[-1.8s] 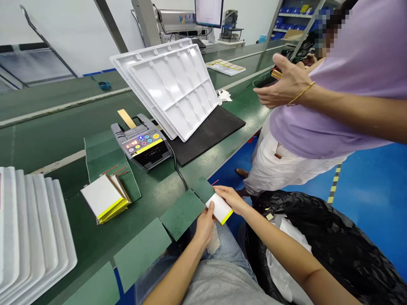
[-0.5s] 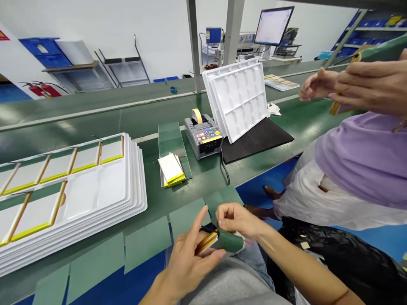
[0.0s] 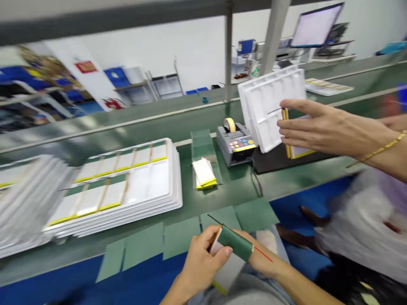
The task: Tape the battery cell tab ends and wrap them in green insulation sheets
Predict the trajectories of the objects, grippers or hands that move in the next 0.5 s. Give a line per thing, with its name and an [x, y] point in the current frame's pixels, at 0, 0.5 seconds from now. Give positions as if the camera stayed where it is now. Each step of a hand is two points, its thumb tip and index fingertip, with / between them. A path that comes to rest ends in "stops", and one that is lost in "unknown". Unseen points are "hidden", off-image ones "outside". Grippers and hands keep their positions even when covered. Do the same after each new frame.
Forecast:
white battery cell with yellow edge: [228, 263] [99, 207]
green insulation sheet: [236, 243] [119, 184]
left hand: [228, 245]/[227, 239] [114, 188]/[114, 185]

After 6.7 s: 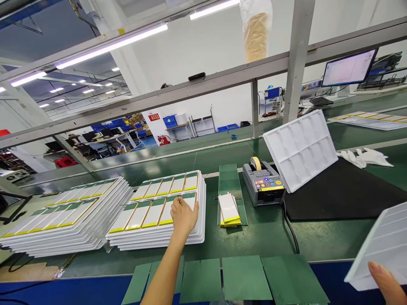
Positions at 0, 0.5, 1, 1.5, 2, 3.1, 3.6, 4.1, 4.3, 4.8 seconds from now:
white plastic compartment tray: hidden [248, 199] [162, 206] [155, 202] [164, 198] stops
white battery cell with yellow edge: [229, 208] [229, 208] [229, 208] [229, 208] [229, 208] [224, 230] [227, 251] [230, 277] [239, 298] outside
small beige tape piece: hidden hidden hidden hidden hidden [272, 194] [286, 195] [295, 190] [277, 204] [248, 235]
small beige tape piece: hidden hidden hidden hidden hidden hidden hidden [272, 198] [268, 234] [264, 278]
left hand: [195, 202]/[182, 199] [209, 232]/[204, 213] [125, 196]/[118, 188] [156, 209]/[153, 202] [177, 206]/[177, 197] [228, 230]/[221, 213] unknown

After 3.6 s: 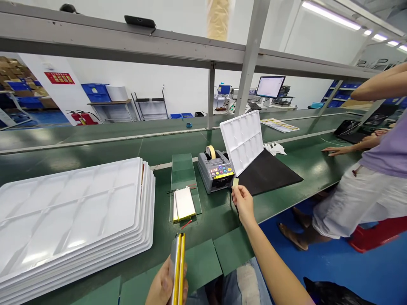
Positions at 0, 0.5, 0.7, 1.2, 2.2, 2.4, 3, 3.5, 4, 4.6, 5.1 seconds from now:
white battery cell with yellow edge: [181, 255] [184, 284] [196, 304] outside [210, 304] outside [212, 303] outside outside outside outside
small beige tape piece: [235, 182] [243, 177] [232, 192] [205, 230] [223, 225] [219, 227] [216, 228] [209, 219] [234, 282] [226, 279] [222, 280]
small beige tape piece: hidden [225, 187] [224, 223] [222, 271] [215, 279] [217, 281] [216, 279] [211, 278] [208, 279] [205, 279] [206, 281]
right hand: [233, 186]/[232, 188] [227, 189]/[238, 181] [226, 222]/[226, 200] [223, 276]/[204, 236] [217, 273]/[217, 229] [219, 277]/[215, 234] [220, 277]/[213, 238] [215, 275]/[206, 228] [230, 301]/[244, 282] [225, 298]/[216, 261] [220, 280]/[222, 280]

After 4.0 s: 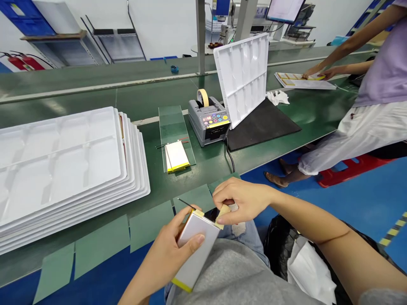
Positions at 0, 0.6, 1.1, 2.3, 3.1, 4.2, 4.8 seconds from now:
white battery cell with yellow edge: [194, 250] [193, 246] [195, 232] [216, 225] [249, 210] stops
small beige tape piece: [223, 213] [216, 212] [212, 213] [231, 209] hidden hidden hidden
small beige tape piece: [199, 213] [197, 213] [197, 215] [215, 213] hidden hidden hidden
left hand: [205, 232]/[200, 212] [202, 230]/[195, 211] [198, 228]/[195, 211] [215, 224]/[209, 207] [245, 199]/[242, 195] stops
right hand: [218, 226]/[232, 212] [214, 224]/[207, 200] [210, 213]/[212, 213] [233, 217]/[226, 208] [254, 190]/[245, 189] [249, 189]/[241, 187] [248, 185]/[240, 185]

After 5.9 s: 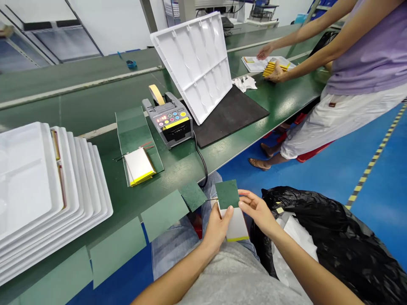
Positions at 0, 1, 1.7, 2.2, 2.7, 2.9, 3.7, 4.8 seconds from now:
white battery cell with yellow edge: [233, 220] [193, 247] [43, 291] hidden outside outside hidden outside
green insulation sheet: [227, 194] [204, 240] [53, 249] hidden outside outside hidden outside
left hand: [233, 205]/[230, 200] [199, 251]/[171, 210] [13, 263]/[49, 246] unknown
right hand: [241, 200]/[237, 192] [186, 231]/[199, 228] [177, 208]/[192, 211] [110, 247]/[79, 240] [13, 260]/outside [9, 260]/outside [11, 260]/outside [174, 124]/[179, 122]

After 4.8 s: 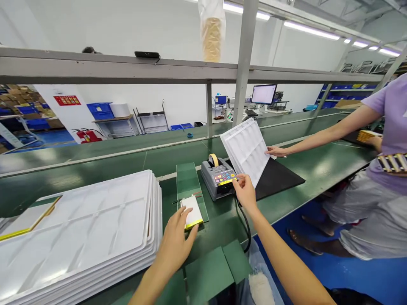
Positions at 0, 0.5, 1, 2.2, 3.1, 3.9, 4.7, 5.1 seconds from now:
white battery cell with yellow edge: [191, 212] [191, 206] [198, 254] outside outside outside outside outside
small beige tape piece: [234, 178] [234, 175] [229, 190] [220, 231] [237, 221] [230, 228] [223, 231] [231, 217]
small beige tape piece: hidden [228, 187] hidden [242, 271] [234, 270] [237, 281] [236, 285] [235, 285]
left hand: [192, 223]/[189, 208] [197, 213]/[185, 197] [197, 247]/[190, 231] outside/[240, 291] outside/[230, 291] outside/[230, 278] outside/[232, 281] outside/[232, 276]
right hand: [232, 181]/[233, 180] [236, 174]/[236, 178] [229, 193]/[232, 198] [242, 275]/[221, 237] [238, 280]/[229, 225] [238, 279]/[229, 237] [237, 288]/[224, 242] [241, 258]/[232, 230]

